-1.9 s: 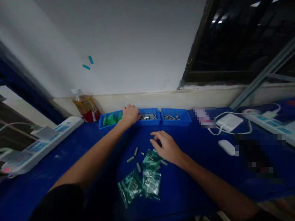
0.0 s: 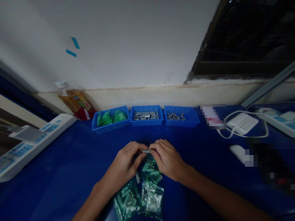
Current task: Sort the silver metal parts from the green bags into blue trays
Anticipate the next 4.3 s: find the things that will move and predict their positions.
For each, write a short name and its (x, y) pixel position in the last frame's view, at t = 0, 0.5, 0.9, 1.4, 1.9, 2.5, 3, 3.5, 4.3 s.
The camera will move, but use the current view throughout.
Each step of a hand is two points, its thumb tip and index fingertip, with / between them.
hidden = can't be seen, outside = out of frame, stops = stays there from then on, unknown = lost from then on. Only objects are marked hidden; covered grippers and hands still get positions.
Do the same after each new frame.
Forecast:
silver metal cylinder: (146, 151) (147, 153) (146, 153) (154, 128) (140, 114) hidden hidden hidden hidden
silver metal cylinder: (131, 165) (131, 165) (131, 165) (131, 165) (131, 165) (135, 158) (134, 148) (132, 144) (136, 118)
left hand: (145, 154)/(148, 152) (145, 157)/(147, 150) (142, 154)/(142, 160) (131, 162)/(133, 155) (131, 161)/(133, 162) (132, 158)/(132, 159) (132, 149)/(132, 149) (131, 145)/(131, 146) (139, 119)/(136, 117)
right hand: (151, 150)/(149, 152) (150, 155)/(149, 156) (149, 159)/(147, 149) (156, 131)/(155, 130) (143, 114)/(144, 113) (139, 115)/(141, 112) (137, 114)/(137, 114) (137, 112)/(137, 115) (151, 116)/(150, 115)

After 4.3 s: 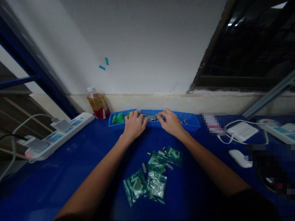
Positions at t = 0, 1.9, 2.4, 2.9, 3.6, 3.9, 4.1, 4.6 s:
small silver metal part: (149, 153) (150, 150) (149, 147) (151, 149) (154, 152) (156, 148) (158, 145) hidden
silver metal cylinder: (144, 168) (144, 168) (144, 168) (144, 168) (144, 168) (144, 168) (144, 168) (148, 158)
left hand: (147, 119)/(144, 118) (150, 151)/(149, 150) (149, 149)/(147, 149) (152, 146)/(151, 150) (153, 154)/(156, 152) (153, 148)/(153, 154) (153, 149)/(154, 154) (148, 161)/(145, 159)

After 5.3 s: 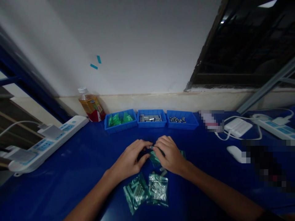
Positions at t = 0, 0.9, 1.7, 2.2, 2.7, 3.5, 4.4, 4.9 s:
silver metal cylinder: (151, 147) (151, 150) (175, 120) (178, 120) hidden hidden hidden hidden
green bag of metal parts: (155, 160) (155, 160) (155, 155) (150, 148) (150, 151) (153, 156) (169, 131) (104, 115)
left hand: (150, 154)/(153, 145) (150, 153)/(151, 151) (151, 160)/(151, 149) (144, 144)/(145, 145) (144, 145)/(145, 144) (150, 149)/(151, 150) (160, 124)/(161, 121) (104, 114)/(101, 106)
right hand: (153, 148)/(154, 153) (153, 152)/(153, 154) (177, 121)/(178, 122) (178, 119)/(178, 120) (160, 115)/(160, 109) (159, 150)/(153, 149) (174, 129)/(172, 127) (165, 139)/(163, 137)

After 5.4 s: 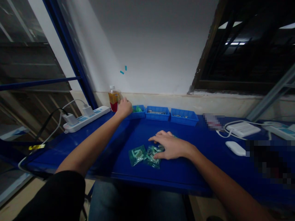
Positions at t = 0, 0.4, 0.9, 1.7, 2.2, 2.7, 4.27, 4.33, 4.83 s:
green bag of metal parts: (153, 156) (155, 130) (151, 118) (118, 101) hidden hidden hidden hidden hidden
green bag of metal parts: (137, 155) (137, 155) (137, 155) (137, 155) (137, 155) (138, 154) (126, 101) (122, 99) (125, 105)
right hand: (155, 157)/(149, 141) (157, 129)/(154, 126) (153, 119)/(152, 123) (155, 130)/(151, 122) (136, 161)/(134, 145) (135, 159)/(138, 153) (153, 134)/(150, 122) (152, 135)/(150, 123) (152, 135)/(150, 125)

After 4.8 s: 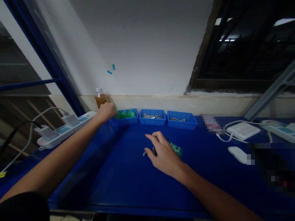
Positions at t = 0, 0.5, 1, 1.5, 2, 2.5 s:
bunch of green bags: (125, 115) (125, 115) (125, 115) (128, 115) (130, 115) (123, 101)
left hand: (117, 112)/(113, 110) (124, 115)/(119, 113) (135, 110)/(124, 111) unknown
right hand: (147, 148)/(145, 135) (147, 150)/(144, 139) (147, 151)/(144, 142) (145, 154)/(142, 145) (145, 154)/(143, 145) (148, 149)/(146, 139)

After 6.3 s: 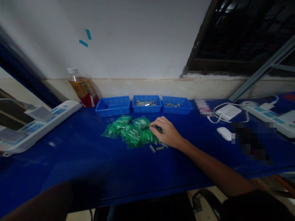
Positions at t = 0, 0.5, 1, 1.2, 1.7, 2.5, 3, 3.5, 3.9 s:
green bag of metal parts: (141, 123) (141, 123) (150, 118) (154, 115) (119, 92) hidden hidden hidden hidden
blue tray of long metal parts: (147, 104) (147, 104) (147, 104) (147, 104) (147, 104) (147, 104) (149, 101) (155, 114) (153, 119)
right hand: (151, 128)/(150, 129) (150, 126)/(149, 124) (151, 121)/(150, 114) (162, 119)/(157, 119) (149, 126)/(148, 122) (156, 122)/(155, 114) (158, 112)/(159, 114) (166, 107)/(170, 100) (160, 123)/(166, 115)

